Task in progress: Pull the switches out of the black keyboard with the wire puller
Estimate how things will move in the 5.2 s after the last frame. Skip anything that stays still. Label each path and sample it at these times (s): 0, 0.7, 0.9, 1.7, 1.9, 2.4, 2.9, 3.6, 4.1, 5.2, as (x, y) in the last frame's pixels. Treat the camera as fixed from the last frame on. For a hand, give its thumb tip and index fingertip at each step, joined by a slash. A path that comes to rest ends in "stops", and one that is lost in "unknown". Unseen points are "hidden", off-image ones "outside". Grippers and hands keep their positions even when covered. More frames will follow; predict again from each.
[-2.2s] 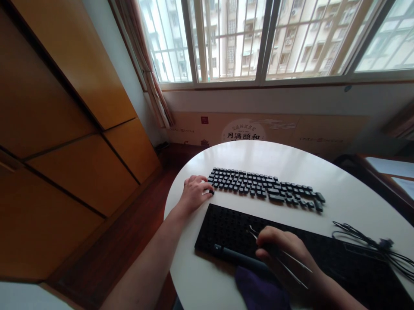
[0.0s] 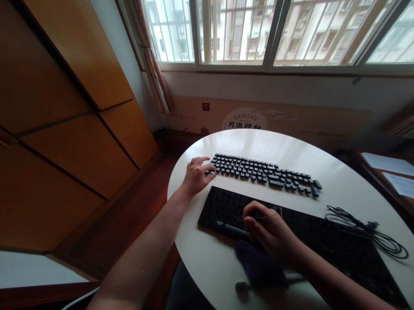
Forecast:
wire keycap puller: (259, 216) (229, 233) (241, 222) (284, 211) (295, 204) (286, 208) (286, 212) (287, 212) (270, 227) (279, 223)
black spacebar keycap: (237, 231) (237, 231) (237, 231) (237, 231) (237, 231) (237, 231) (237, 231) (237, 231) (237, 231) (251, 221)
small black keycap: (220, 224) (220, 223) (220, 223) (265, 204) (240, 177) (222, 178) (220, 174) stops
left hand: (214, 175)/(216, 172) (234, 198)/(239, 202) (234, 198)/(239, 202) (257, 206)/(260, 202) (237, 182)/(239, 179) (220, 179)/(223, 178) (216, 176)/(219, 174) (214, 176)/(216, 172) (257, 198)/(257, 197) (258, 197)/(261, 199)
right hand: (243, 221)/(245, 224) (217, 235)/(222, 237) (224, 224)/(228, 228) (268, 210)/(270, 213) (279, 203)/(281, 208) (272, 209)/(275, 214) (273, 213)/(277, 218) (272, 213)/(277, 218) (256, 233)/(259, 238) (265, 225)/(267, 230)

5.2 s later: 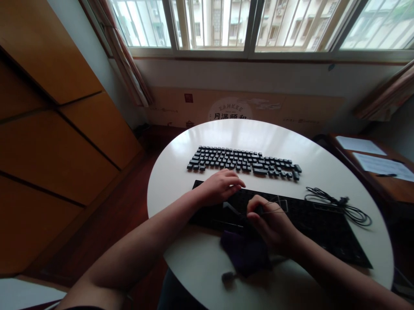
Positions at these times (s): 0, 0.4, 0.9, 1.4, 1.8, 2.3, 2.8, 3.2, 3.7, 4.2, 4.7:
wire keycap puller: (261, 211) (260, 210) (269, 213) (298, 189) (288, 192) (289, 204) (288, 202) (289, 204) (291, 204) (290, 205) (327, 189)
black spacebar keycap: (235, 212) (230, 212) (232, 209) (211, 174) (227, 176) (224, 174) (222, 170) (222, 168) (223, 167) (222, 168) (226, 165)
left hand: (241, 187)/(244, 189) (227, 217)/(234, 212) (221, 212)/(221, 207) (203, 176)/(202, 171) (220, 176)/(221, 172) (215, 175)/(216, 172) (213, 171)/(214, 168) (214, 170)/(214, 167) (214, 170)/(214, 167) (213, 169)/(215, 166) (195, 138)/(197, 135)
right hand: (246, 215)/(250, 220) (245, 218)/(248, 219) (252, 216)/(254, 217) (286, 188)/(282, 195) (274, 190)/(274, 196) (271, 201)/(274, 206) (269, 201)/(272, 207) (269, 203)/(273, 208) (270, 203)/(275, 209) (269, 202)/(274, 207) (308, 185)/(302, 191)

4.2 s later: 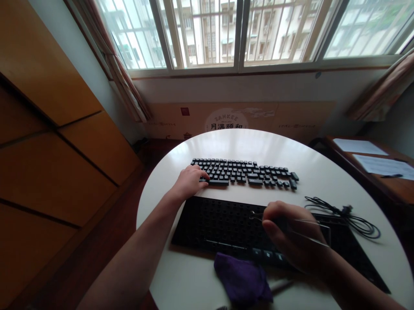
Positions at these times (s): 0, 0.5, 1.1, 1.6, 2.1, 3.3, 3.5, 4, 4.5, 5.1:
wire keycap puller: (284, 224) (320, 206) (281, 234) (279, 251) (297, 236) (299, 237) (298, 239) (300, 239) (300, 235) (288, 253)
small black keycap: hidden (257, 255) (257, 255) (257, 252) (262, 244) (235, 186) stops
left hand: (207, 183)/(209, 180) (184, 154)/(187, 151) (255, 226)/(262, 220) (250, 249)/(264, 221) (247, 252)/(265, 224) (233, 189)/(236, 189) (232, 187)/(235, 186) (232, 185)/(233, 183) (253, 211)/(257, 216) (259, 223)/(264, 226)
right hand: (261, 221)/(267, 227) (299, 201)/(294, 208) (266, 238)/(271, 243) (264, 258)/(269, 258) (281, 239)/(280, 245) (282, 237)/(285, 241) (280, 239)/(284, 243) (284, 238)/(285, 239) (286, 240)/(286, 247) (272, 262)/(278, 261)

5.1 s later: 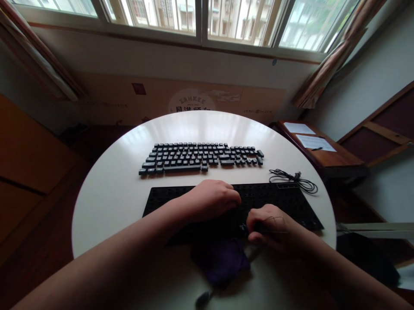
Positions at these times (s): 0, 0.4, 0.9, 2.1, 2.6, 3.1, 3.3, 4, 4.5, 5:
wire keycap puller: (261, 226) (262, 235) (282, 207) (293, 203) (315, 197) (291, 214) (276, 210) (290, 210) (305, 218) (302, 226)
small black keycap: (243, 228) (243, 228) (251, 213) (215, 170) (213, 166) (215, 165) stops
small black keycap: (253, 227) (253, 227) (253, 227) (253, 227) (253, 227) (253, 227) (253, 227) (259, 222) (274, 209) (226, 165)
left hand: (232, 205)/(237, 206) (232, 204)/(238, 206) (234, 204)/(238, 206) (211, 171)/(214, 170) (208, 169)/(212, 167) (212, 168)/(214, 166) (214, 161)/(216, 164) (239, 190)/(234, 191) (271, 214)/(265, 212) (224, 166)/(226, 166)
right hand: (248, 239)/(253, 235) (248, 246)/(253, 243) (269, 212)/(268, 216) (277, 204)/(280, 206) (296, 197)/(295, 196) (278, 222)/(277, 224) (265, 219)/(266, 221) (276, 214)/(273, 220) (285, 221)/(287, 223) (288, 231)/(284, 228)

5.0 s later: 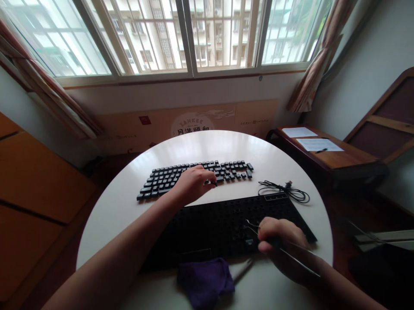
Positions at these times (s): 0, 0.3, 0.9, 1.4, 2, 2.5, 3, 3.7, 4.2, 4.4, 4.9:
wire keycap puller: (276, 242) (274, 248) (283, 245) (275, 226) (268, 238) (272, 233) (276, 226) (295, 207) (298, 210) stops
small black keycap: (250, 242) (250, 242) (250, 242) (250, 242) (248, 242) (249, 240) (249, 227) (232, 187) (222, 182) (220, 186) (216, 183)
left hand: (213, 185)/(214, 184) (210, 189)/(212, 188) (209, 187)/(209, 187) (227, 193)/(223, 198) (236, 213)/(233, 215) (236, 213)/(233, 214) (244, 230)/(245, 224) (230, 190)/(235, 184) (220, 184)/(224, 181) (219, 188)/(222, 187) (216, 186)/(217, 183)
right hand: (260, 248)/(262, 245) (260, 255)/(260, 250) (267, 247)/(269, 247) (263, 232)/(268, 236) (254, 249)/(260, 249) (263, 236)/(267, 239) (262, 232)/(266, 232) (274, 210)/(279, 212) (282, 207)/(283, 210) (284, 208)/(285, 212) (285, 208)/(285, 213)

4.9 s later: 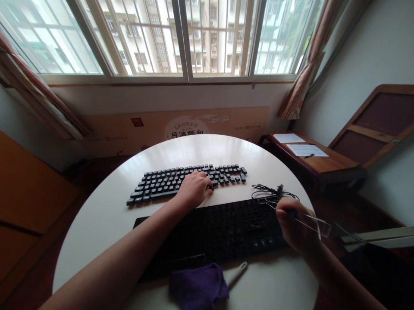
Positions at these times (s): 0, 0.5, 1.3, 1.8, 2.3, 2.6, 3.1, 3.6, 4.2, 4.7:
wire keycap puller: (292, 214) (291, 219) (276, 237) (288, 226) (273, 233) (282, 228) (257, 202) hidden hidden hidden
small black keycap: (256, 244) (256, 244) (255, 242) (258, 233) (244, 206) (240, 201) (240, 199) (231, 195) (218, 191) (216, 186)
left hand: (211, 191)/(212, 188) (226, 195)/(227, 195) (241, 219)/(247, 220) (251, 222)/(249, 221) (247, 214)/(247, 215) (242, 205)/(244, 209) (240, 202)/(241, 212) (212, 209)/(203, 215) (210, 223)/(199, 228) (212, 222)/(201, 228)
right hand: (278, 212)/(278, 216) (280, 221)/(277, 226) (265, 247)/(267, 248) (284, 223)/(281, 230) (260, 233)/(257, 235) (270, 220)/(266, 224) (247, 204)/(236, 196) (233, 198)/(230, 195) (221, 194)/(218, 191) (219, 186)/(217, 181)

